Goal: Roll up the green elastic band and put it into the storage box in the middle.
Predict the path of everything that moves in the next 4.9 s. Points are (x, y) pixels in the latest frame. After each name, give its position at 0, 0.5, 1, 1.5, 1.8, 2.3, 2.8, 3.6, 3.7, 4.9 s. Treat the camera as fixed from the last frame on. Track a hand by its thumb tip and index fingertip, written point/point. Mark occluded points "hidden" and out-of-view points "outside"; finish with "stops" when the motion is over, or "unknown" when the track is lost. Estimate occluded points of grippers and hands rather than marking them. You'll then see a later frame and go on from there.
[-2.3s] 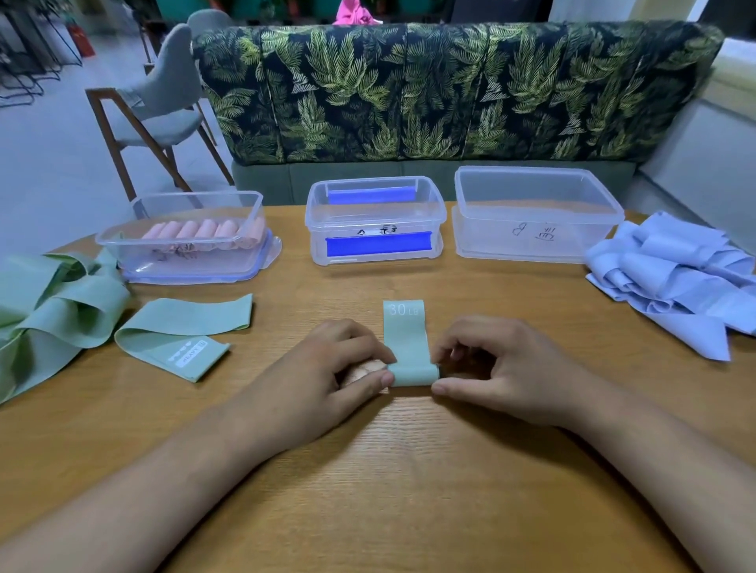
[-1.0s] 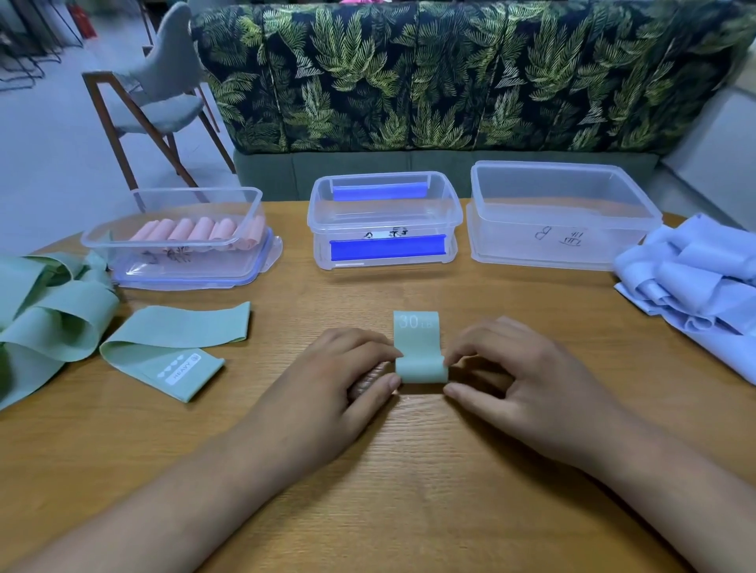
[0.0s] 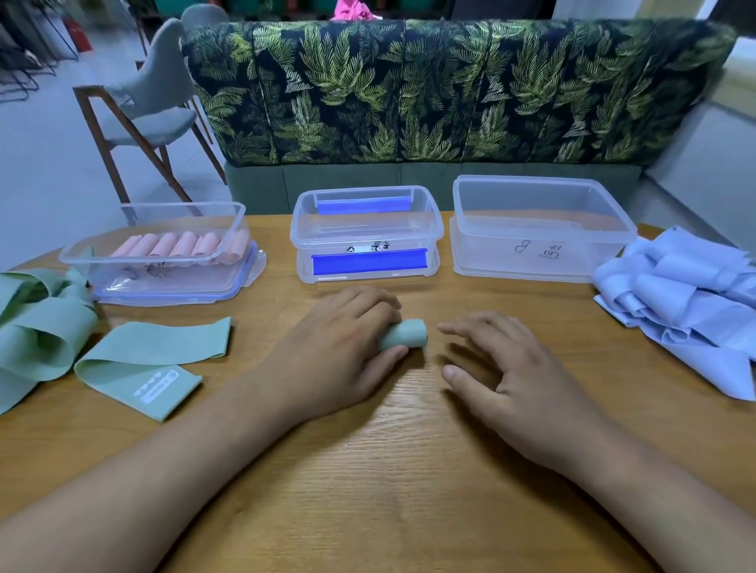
green elastic band: (404, 334) (424, 365) (448, 341) (432, 362) (429, 368) (442, 354) (433, 353) (344, 202) (340, 208) (330, 233)
left hand: (403, 347)/(393, 327) (418, 361)/(411, 341) (394, 336)/(413, 307) (442, 388)/(435, 314) (434, 398)/(434, 333) (433, 365)/(432, 314) (422, 358)/(425, 333) (294, 265)/(290, 225) (298, 267)/(298, 228) (287, 276)/(290, 222)
right hand: (450, 370)/(436, 329) (444, 381)/(434, 343) (453, 343)/(426, 345) (439, 361)/(396, 363) (451, 349)/(413, 350) (436, 373)/(425, 344) (431, 376)/(432, 346) (331, 196)/(351, 182) (327, 202)/(346, 194) (332, 218)/(338, 224)

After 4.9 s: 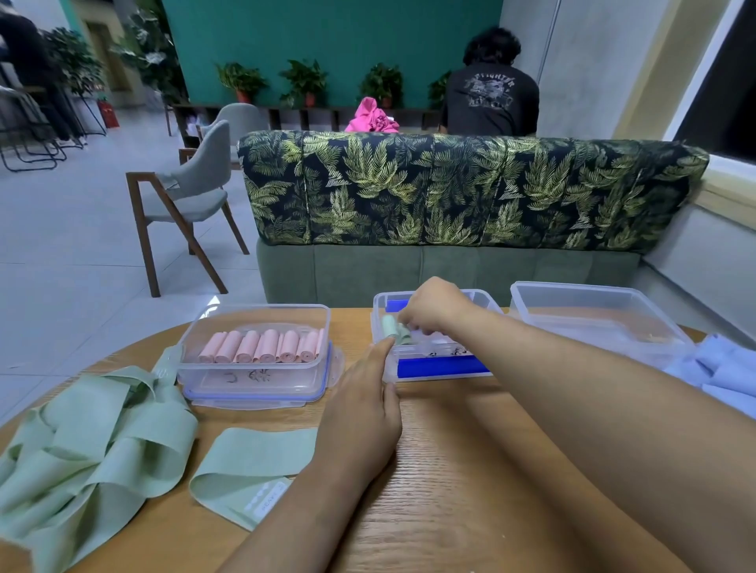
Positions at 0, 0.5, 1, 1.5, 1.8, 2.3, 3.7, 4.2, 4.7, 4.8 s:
green elastic band: (246, 467) (246, 467) (280, 463) (332, 464) (454, 472) (449, 474) (492, 568) outside stops
left hand: (386, 383)/(392, 333) (376, 381)/(380, 346) (226, 483)/(249, 443) (294, 483)/(291, 445) (377, 531)/(373, 487) (362, 495)/(364, 491) outside outside outside outside
right hand: (407, 319)/(414, 325) (407, 319)/(415, 334) (343, 462)/(320, 448) (396, 448)/(376, 446) (554, 432)/(536, 423) (562, 464)/(549, 461) outside outside outside outside

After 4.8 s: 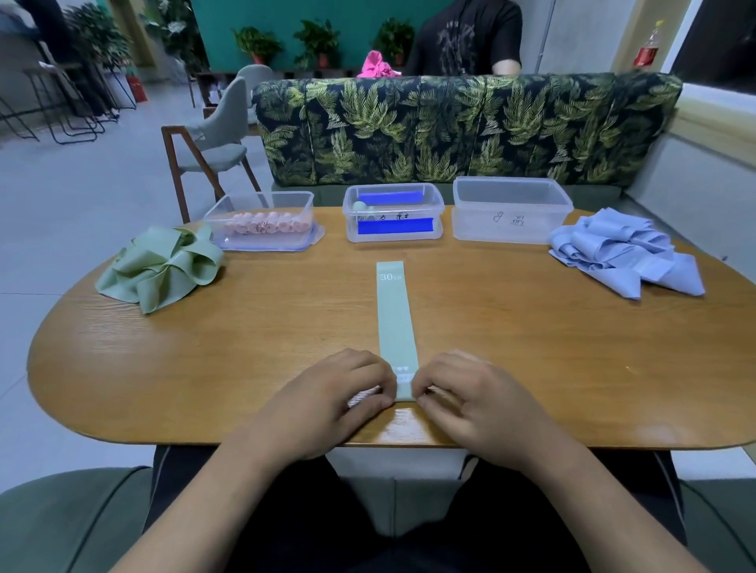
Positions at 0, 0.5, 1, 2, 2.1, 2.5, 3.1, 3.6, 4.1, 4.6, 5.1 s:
green elastic band: (396, 331) (396, 331) (395, 328) (396, 321) (396, 320) (394, 318) (395, 313) (394, 308) (394, 304) (393, 298) (392, 294)
left hand: (389, 395)/(389, 396) (390, 399)/(390, 393) (387, 396)/(392, 387) (383, 386)/(392, 367) (385, 384)/(393, 362) (384, 386)/(392, 354) (384, 379)/(388, 349) (384, 367)/(387, 334) (385, 363)/(397, 339) (387, 332)/(392, 314) (380, 327)/(384, 294)
right hand: (426, 395)/(422, 400) (420, 397)/(418, 397) (419, 394)/(415, 395) (427, 381)/(405, 370) (426, 380)/(405, 361) (445, 383)/(411, 373) (440, 351)/(406, 347) (444, 349)/(413, 349) (445, 343)/(408, 334) (441, 334)/(416, 325) (408, 321)/(406, 311)

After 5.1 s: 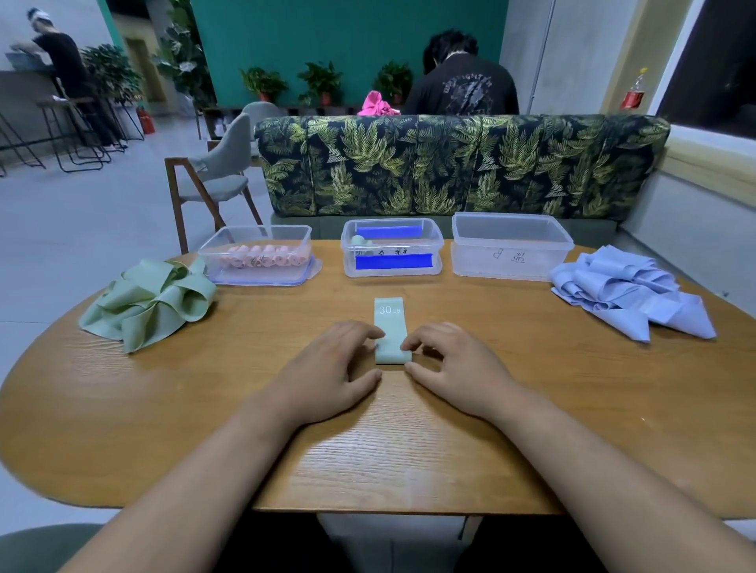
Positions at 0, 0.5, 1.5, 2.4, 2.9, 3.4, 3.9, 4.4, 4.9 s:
green elastic band: (391, 336) (391, 332) (391, 319) (389, 304) (390, 295) (402, 295) (405, 296) (419, 285) (405, 302)
left hand: (378, 371)/(382, 335) (374, 363)/(383, 344) (374, 336)/(382, 326) (381, 324)/(382, 299) (383, 309)/(386, 289) (397, 301)/(396, 286) (403, 290)/(396, 291) (412, 307)/(398, 276) (416, 316)/(415, 285)
right hand: (407, 364)/(405, 353) (416, 354)/(405, 339) (422, 320)/(400, 323) (429, 323)/(400, 306) (435, 311)/(412, 283) (428, 294)/(421, 272) (418, 304)/(412, 288) (418, 290)/(410, 286) (406, 303)/(399, 305)

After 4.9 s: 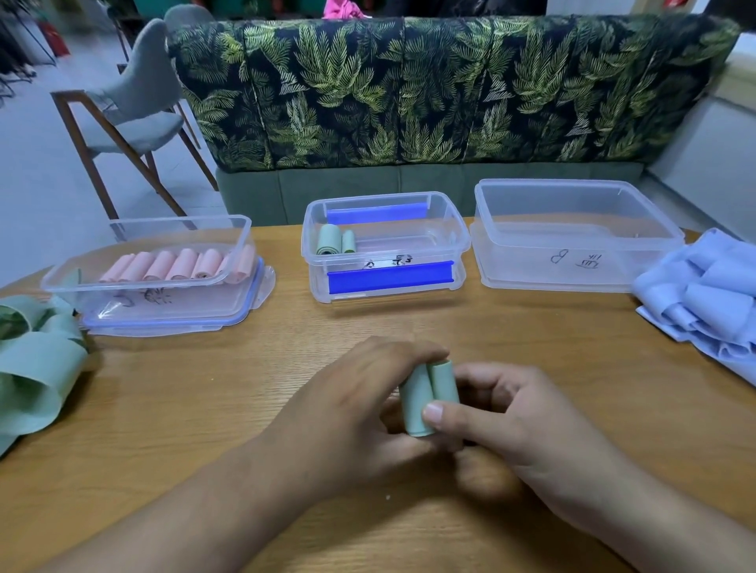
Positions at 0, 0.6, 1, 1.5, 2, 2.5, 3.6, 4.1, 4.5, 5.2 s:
green elastic band: (426, 396) (428, 405) (441, 382) (446, 382) (434, 367) (423, 379) (414, 372) (430, 364) (420, 371) (429, 369)
left hand: (452, 429)/(440, 352) (452, 428)/(447, 355) (451, 442)/(442, 322) (453, 401)/(439, 373) (424, 385)/(430, 342) (454, 401)/(403, 380) (456, 397)/(400, 371) (437, 394)/(436, 325) (450, 414)/(413, 370) (450, 420)/(422, 333)
right hand: (432, 410)/(414, 396) (440, 402)/(408, 380) (437, 404)/(430, 373) (436, 412)/(450, 382) (457, 372)/(449, 365) (420, 420)/(427, 383) (429, 402)/(430, 367) (458, 373)/(433, 348) (450, 384)/(430, 370) (439, 363)/(426, 353)

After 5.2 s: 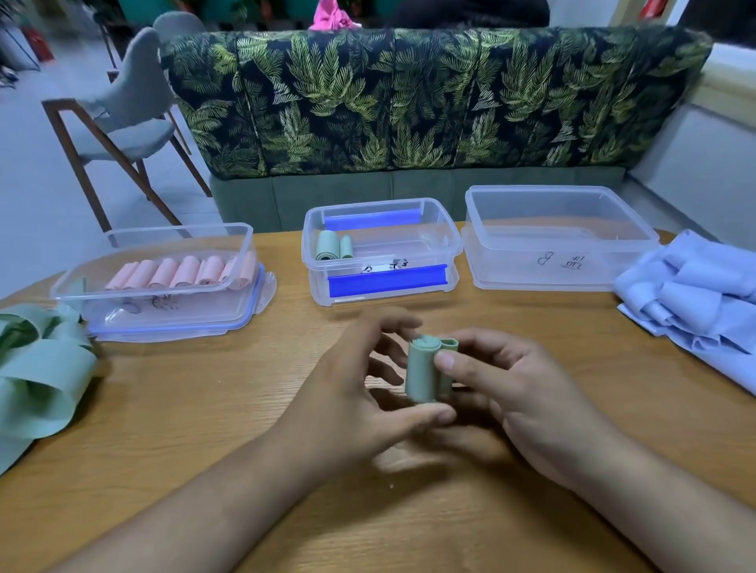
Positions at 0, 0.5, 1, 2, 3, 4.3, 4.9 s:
green elastic band: (429, 367) (382, 321) (369, 225) (359, 241) stops
tangled green elastic bands: hidden hidden hidden hidden hidden (228, 434) (291, 483)
left hand: (449, 414)/(421, 334) (384, 340)/(379, 289) (333, 305)/(323, 244) (333, 311)/(321, 240) (98, 393)/(93, 355) outside outside/(182, 463)
right hand: (438, 362)/(425, 353) (372, 324)/(367, 306) (365, 222)/(380, 218) (367, 224)/(371, 238) (174, 358)/(166, 360) (437, 439)/(410, 428) (440, 455)/(419, 432)

